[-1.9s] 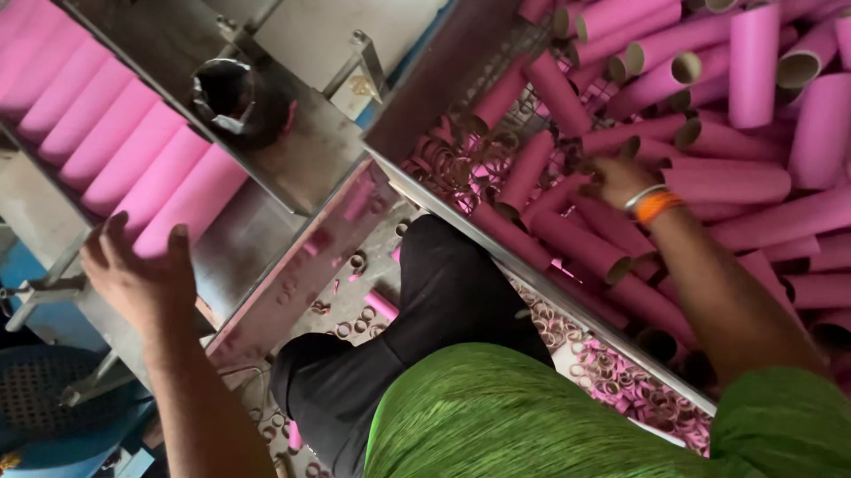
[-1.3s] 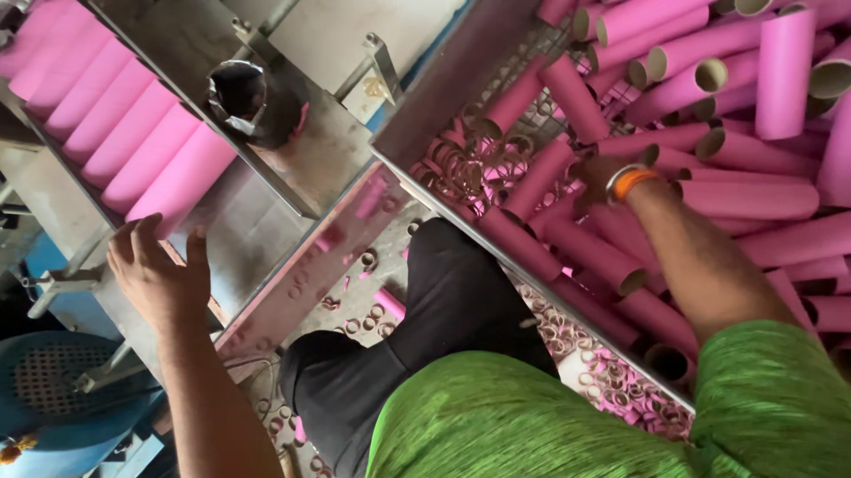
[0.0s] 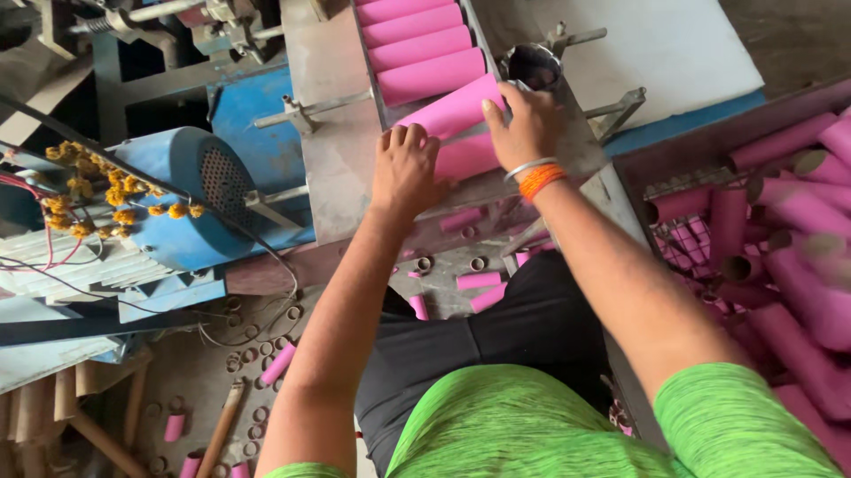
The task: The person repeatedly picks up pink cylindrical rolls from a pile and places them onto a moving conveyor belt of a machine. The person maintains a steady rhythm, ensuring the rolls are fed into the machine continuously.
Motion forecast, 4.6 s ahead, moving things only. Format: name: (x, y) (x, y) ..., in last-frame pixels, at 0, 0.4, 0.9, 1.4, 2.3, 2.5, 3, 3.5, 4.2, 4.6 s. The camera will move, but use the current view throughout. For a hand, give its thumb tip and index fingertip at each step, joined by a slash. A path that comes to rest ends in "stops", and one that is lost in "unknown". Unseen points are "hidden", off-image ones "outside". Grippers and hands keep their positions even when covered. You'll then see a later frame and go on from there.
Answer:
pair of pink rolls: (459, 130) (446, 123) (450, 107) (437, 72) (437, 72) (437, 72) (437, 72) (437, 72) hidden hidden
pair of pink rolls: hidden hidden hidden hidden (598, 112) (526, 113) (458, 138) (449, 107) (414, 62) (414, 62)
pair of pink rolls: hidden hidden hidden hidden hidden hidden hidden hidden (748, 272) (607, 117)
left hand: (454, 186)/(437, 143) (423, 178)/(411, 132) (438, 156)/(419, 127) (438, 163)/(422, 137) (451, 169)/(419, 122) (458, 183)/(423, 124) (435, 165)/(429, 141) (443, 159)/(427, 118) (444, 156)/(425, 123) (465, 195)/(432, 130)
right hand: (485, 107)/(496, 95) (763, 176)/(766, 166) (664, 268)/(673, 257) (677, 182)/(694, 186) (685, 91)/(689, 46) (597, 84)/(580, 52) (631, 124)/(630, 110) (681, 283)/(703, 240) (735, 259)/(727, 241) (676, 93)/(669, 82)

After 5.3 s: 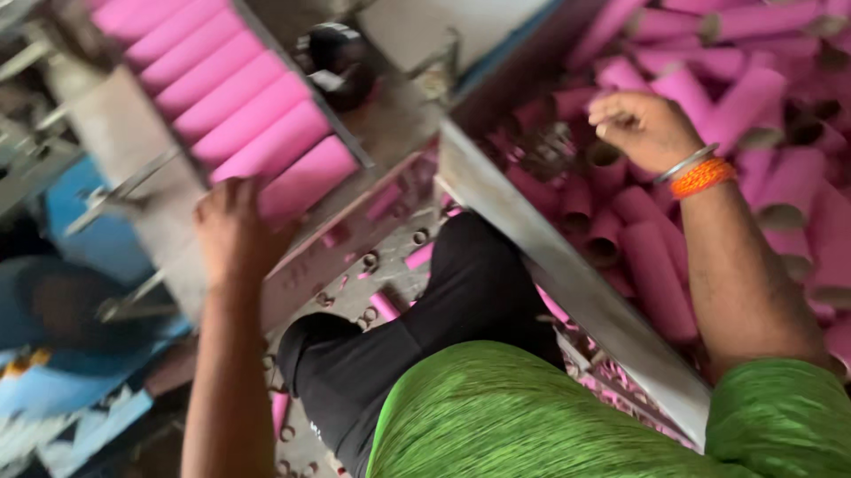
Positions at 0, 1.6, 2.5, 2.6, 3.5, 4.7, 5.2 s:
pair of pink rolls: (286, 162) (273, 148) (246, 133) (240, 112) (240, 112) hidden hidden
pair of pink rolls: hidden (385, 28) (368, 23) (355, 86) (285, 148) (241, 118) (241, 118)
pair of pink rolls: hidden hidden hidden hidden hidden (529, 49) (304, 170)
left hand: (299, 220)/(255, 183) (281, 194)/(236, 178) (276, 192)/(224, 169) (291, 206)/(223, 171) (306, 185)/(258, 157) (287, 202)/(226, 164) (319, 219)/(282, 186)
right hand: (600, 129)/(594, 114) outside outside (375, 24)/(363, 11) (543, 149)/(551, 115) (587, 27)/(573, 31) (364, 119)/(344, 116)

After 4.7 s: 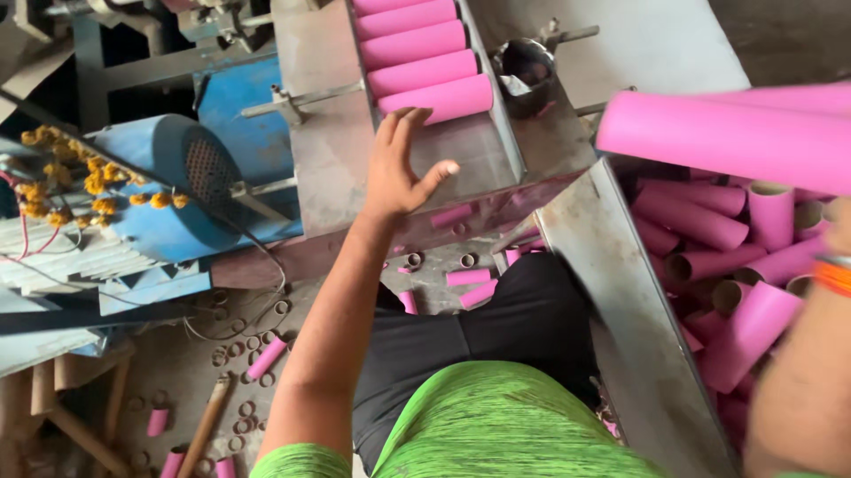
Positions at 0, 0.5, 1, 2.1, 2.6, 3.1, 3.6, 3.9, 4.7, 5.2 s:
pair of pink rolls: (731, 133) (453, 144) (486, 124) (477, 101) (432, 105) (369, 62) (369, 62) (369, 62) (369, 62) hidden
pair of pink rolls: hidden hidden hidden hidden (726, 181) (594, 34) (548, 74) (556, 32) (417, 113) (429, 96)
left hand: (459, 163)/(426, 108) (447, 192)/(433, 148) (450, 170)/(445, 118) (440, 159)/(426, 125) (427, 148)/(401, 116) (437, 148)/(415, 115) (438, 146)/(413, 114) (439, 156)/(396, 96) (410, 154)/(389, 118) (396, 114)/(381, 86)
right hand: (805, 138)/(788, 135) (539, 125)/(525, 115) (744, 233)/(763, 218) (606, 220)/(638, 210) (763, 182)/(780, 169) outside (552, 15)/(543, 6) outside (701, 197)/(707, 190) (685, 258)/(691, 238)

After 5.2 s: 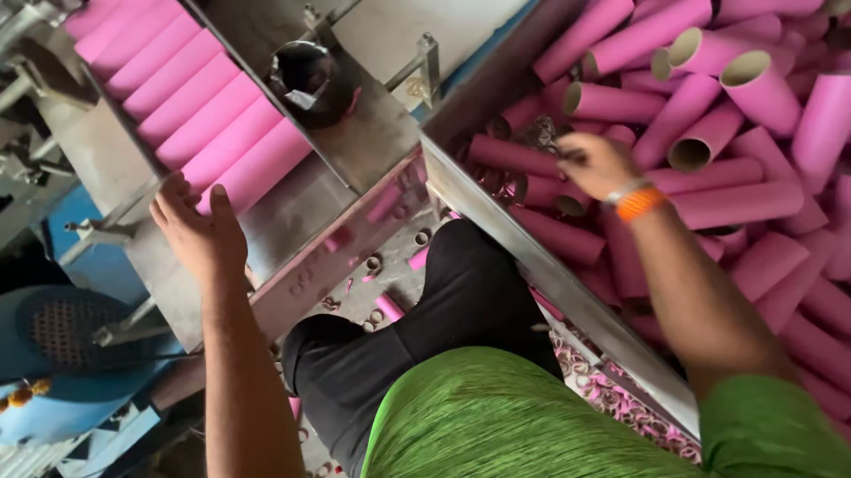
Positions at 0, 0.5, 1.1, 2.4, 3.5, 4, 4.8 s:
pair of pink rolls: (243, 155) (236, 147) (211, 122) (211, 122) hidden hidden hidden
pair of pink rolls: hidden hidden (561, 73) (249, 154) (220, 131) stops
pair of pink rolls: hidden hidden hidden hidden (501, 37) (306, 168) (248, 176)
left hand: (217, 193)/(181, 179) (225, 192)/(190, 181) (240, 191)/(206, 179) (267, 206)/(221, 173) (271, 207)/(217, 180) (296, 231)/(265, 201) (266, 207)/(224, 186)
right hand: (565, 163)/(562, 141) (497, 167)/(494, 159) (570, 80)/(564, 78) (569, 163)/(577, 132) (495, 7)/outside (327, 125)/(324, 110) (612, 194)/(610, 191)

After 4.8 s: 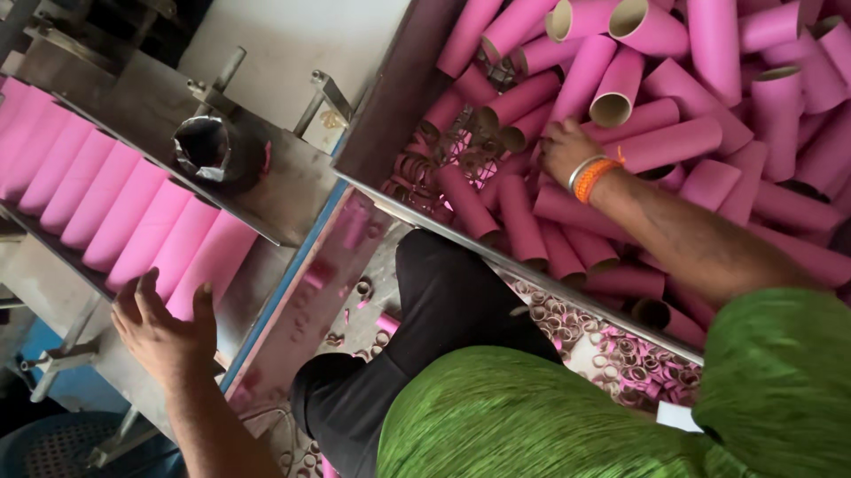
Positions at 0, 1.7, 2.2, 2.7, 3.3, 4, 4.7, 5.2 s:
pair of pink rolls: (195, 255) (164, 217) (164, 217) (164, 217) hidden hidden hidden hidden
pair of pink rolls: hidden (374, 56) (253, 225) (218, 237) (196, 242) (177, 231) (135, 233) (135, 233)
left hand: (207, 287)/(157, 282) (166, 297)/(114, 293) (209, 283)/(163, 272) (244, 285)/(197, 272) (219, 273)/(169, 262) (202, 276)/(157, 269) (142, 328)/(99, 305) (241, 293)/(193, 279)
right hand: (548, 160)/(547, 157) (378, 1)/(384, 4) (212, 178)/(207, 162) (259, 192)/(249, 180) (508, 191)/(494, 167) (478, 151)/(474, 136) (214, 170)/(205, 164) (259, 153)/(254, 137)

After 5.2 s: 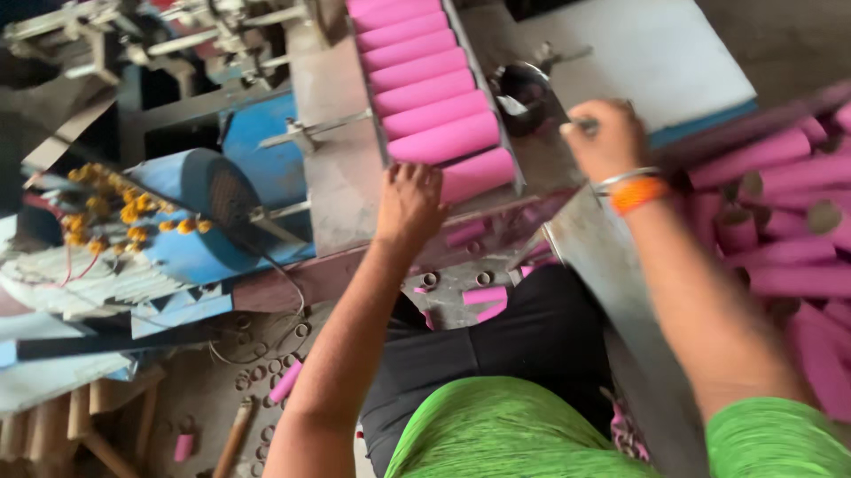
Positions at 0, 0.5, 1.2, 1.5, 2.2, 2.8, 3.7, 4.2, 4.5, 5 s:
pair of pink rolls: (455, 155) (444, 160) (438, 133) (426, 123) (426, 123) (426, 123) hidden hidden hidden hidden
pair of pink rolls: hidden hidden (799, 344) (665, 165) (455, 183) (444, 177) (446, 143) (418, 150) (411, 149) (416, 136)
single pink roll: hidden hidden hidden hidden hidden hidden hidden (547, 53) (505, 63) (456, 174)
left hand: (450, 205)/(436, 167) (448, 198)/(441, 155) (454, 202)/(440, 161) (461, 196)/(434, 148) (446, 227)/(431, 186) (426, 226)/(420, 184) (443, 197)/(427, 157) (436, 195)/(409, 156) (433, 193)/(404, 154) (443, 210)/(427, 159)
right hand: (571, 129)/(580, 117) (723, 324)/(734, 309) (778, 313)/(804, 299) (754, 170)/(770, 123) (531, 157)/(545, 137) (674, 248)/(681, 226) (652, 276)/(642, 260) (565, 42)/outside (509, 57)/(525, 4) (473, 177)/(487, 141)

